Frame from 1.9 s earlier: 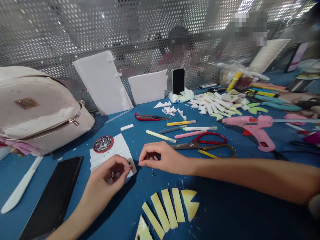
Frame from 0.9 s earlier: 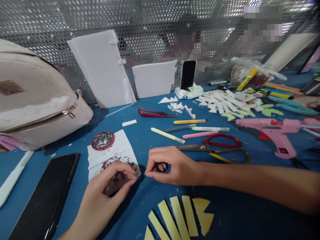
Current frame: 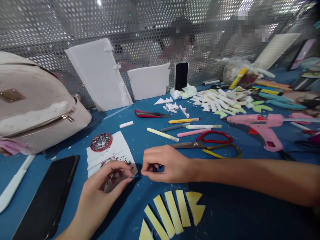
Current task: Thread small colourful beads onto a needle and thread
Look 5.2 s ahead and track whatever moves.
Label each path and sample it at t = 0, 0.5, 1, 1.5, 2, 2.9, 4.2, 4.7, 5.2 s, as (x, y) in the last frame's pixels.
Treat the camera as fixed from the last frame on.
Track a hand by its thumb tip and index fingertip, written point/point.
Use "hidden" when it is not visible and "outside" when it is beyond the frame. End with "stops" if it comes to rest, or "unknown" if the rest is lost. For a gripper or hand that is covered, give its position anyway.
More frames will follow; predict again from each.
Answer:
needle with beaded thread: (138, 174) (139, 175) (139, 176) (140, 181) (140, 171) (147, 144) (139, 171) (139, 169) (140, 174)
tiny bead: (133, 177) (134, 178) (135, 178) (139, 181) hidden hidden hidden hidden hidden
tiny bead: hidden hidden hidden hidden hidden hidden hidden (129, 171) (134, 179)
left hand: (129, 175)/(127, 174) (130, 177)/(127, 173) (129, 176)/(129, 172) (135, 178)/(135, 185) (135, 175)/(134, 182) (124, 168)/(125, 171) (127, 171)/(127, 171) (128, 168)/(126, 174) (130, 179)/(130, 178)
right hand: (143, 174)/(148, 176) (143, 174)/(148, 176) (144, 175)/(149, 177) (140, 181)/(142, 179) (143, 170)/(142, 172) (148, 142)/(149, 145) (141, 171)/(141, 172) (142, 169)/(142, 171) (144, 174)/(146, 175)

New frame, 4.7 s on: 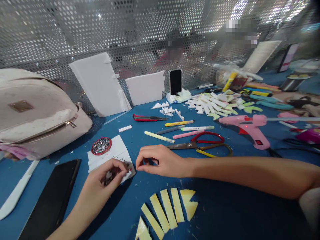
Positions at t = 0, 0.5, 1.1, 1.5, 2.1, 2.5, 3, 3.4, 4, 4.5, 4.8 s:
needle with beaded thread: (136, 169) (136, 174) (137, 176) (137, 176) (137, 175) (137, 176) (137, 176) (137, 175) (137, 183) (137, 177) (140, 167)
tiny bead: (127, 171) (132, 179) (132, 181) (132, 181) (132, 180) (132, 180) (132, 180) (132, 180) (137, 184) hidden hidden
left hand: (126, 169)/(124, 175) (128, 179)/(128, 178) (128, 180)/(128, 179) (128, 179)/(128, 178) (128, 179)/(128, 178) (128, 180)/(128, 179) (128, 179)/(128, 179) (127, 179)/(129, 178) (133, 180)/(132, 181) (136, 182)/(133, 178) (139, 185)/(140, 189)
right hand: (139, 169)/(138, 170) (140, 174)/(142, 174) (142, 174)/(143, 175) (141, 174)/(143, 175) (141, 173)/(143, 175) (141, 175)/(142, 175) (142, 174)/(142, 175) (142, 173)/(142, 175) (139, 181)/(139, 181) (140, 177)/(139, 176) (140, 167)/(142, 166)

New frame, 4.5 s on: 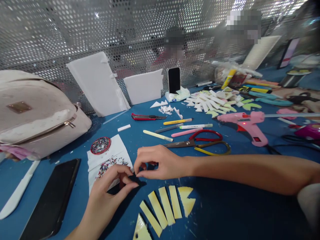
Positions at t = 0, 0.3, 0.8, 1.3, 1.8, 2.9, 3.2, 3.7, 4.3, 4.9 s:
needle with beaded thread: (135, 175) (138, 165) (135, 167) (136, 181) (136, 163) (136, 165) (136, 180) stops
tiny bead: hidden hidden hidden hidden hidden (130, 177) (133, 183) (133, 184) stops
left hand: (134, 180)/(131, 177) (137, 183)/(138, 186) (136, 188)/(139, 191) (133, 179)/(132, 185) (123, 168)/(121, 170) (126, 177)/(125, 179) (128, 180)/(127, 179) (128, 182)/(128, 180) (127, 185)/(126, 182) (128, 185)/(128, 182)
right hand: (138, 175)/(138, 175) (138, 165)/(140, 165) (139, 167)/(135, 169) (138, 180)/(137, 181) (138, 164)/(140, 164) (139, 166)/(142, 165) (140, 180)/(144, 182) stops

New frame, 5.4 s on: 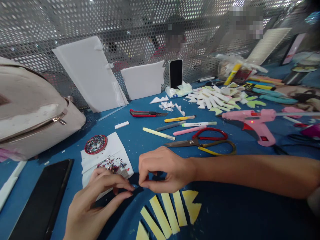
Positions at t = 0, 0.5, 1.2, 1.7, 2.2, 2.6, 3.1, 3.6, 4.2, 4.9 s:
needle with beaded thread: (138, 186) (136, 183) (137, 194) (139, 189) (138, 165) (135, 162) stops
tiny bead: (134, 191) (132, 187) (139, 196) hidden hidden hidden hidden hidden hidden hidden
left hand: (127, 190)/(127, 188) (125, 186)/(128, 188) (133, 189)/(130, 192) (137, 201)/(137, 206) (142, 214)/(149, 225) (83, 157)/(88, 155) (98, 172)/(100, 175) (99, 173)/(97, 178) (81, 177)/(86, 182) (88, 177)/(92, 182)
right hand: (143, 185)/(146, 188) (141, 181)/(144, 184) (139, 197)/(138, 193) (141, 192)/(142, 189) (137, 167)/(141, 163) (134, 164)/(140, 162) (135, 163)/(139, 162) (133, 166)/(139, 163) (135, 164)/(139, 162) (134, 164)/(139, 162)

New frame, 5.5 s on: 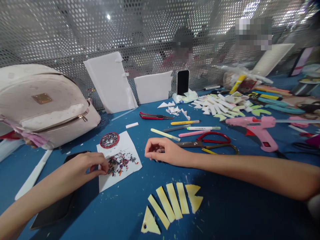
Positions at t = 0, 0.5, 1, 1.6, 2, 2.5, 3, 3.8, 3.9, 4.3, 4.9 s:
left hand: (104, 169)/(105, 174) (105, 171)/(106, 177) (105, 171)/(105, 177) (99, 173)/(100, 180) (79, 207)/(80, 220) (73, 211)/(74, 224) (75, 213)/(74, 227) (105, 176)/(108, 182) (122, 169)/(124, 174) (132, 168)/(135, 170) (126, 164)/(127, 161)

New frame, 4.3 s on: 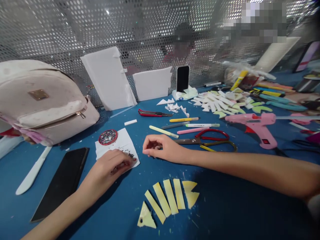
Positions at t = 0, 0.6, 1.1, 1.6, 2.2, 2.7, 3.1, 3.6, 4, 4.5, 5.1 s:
needle with beaded thread: (142, 153) (144, 152) (144, 155) (145, 158) (144, 160) (143, 160) (142, 161) (144, 156) (145, 158) (145, 160) (145, 161)
left hand: (129, 164)/(132, 166) (123, 160)/(125, 158) (123, 160)/(124, 158) (122, 162)/(120, 155) (123, 161)/(119, 156) (123, 161)/(121, 156) (123, 166)/(126, 162) (122, 162)/(127, 164) (125, 163)/(127, 164) (124, 163)/(126, 164) (124, 164)/(124, 163)
right hand: (142, 153)/(146, 153) (143, 151)/(147, 153) (145, 155)/(148, 157) (147, 158)/(150, 160) (147, 159)/(149, 162) (146, 160)/(148, 162) (146, 162)/(147, 164) (147, 157)/(149, 158) (147, 158)/(150, 160) (147, 160)/(150, 162) (148, 160)/(150, 163)

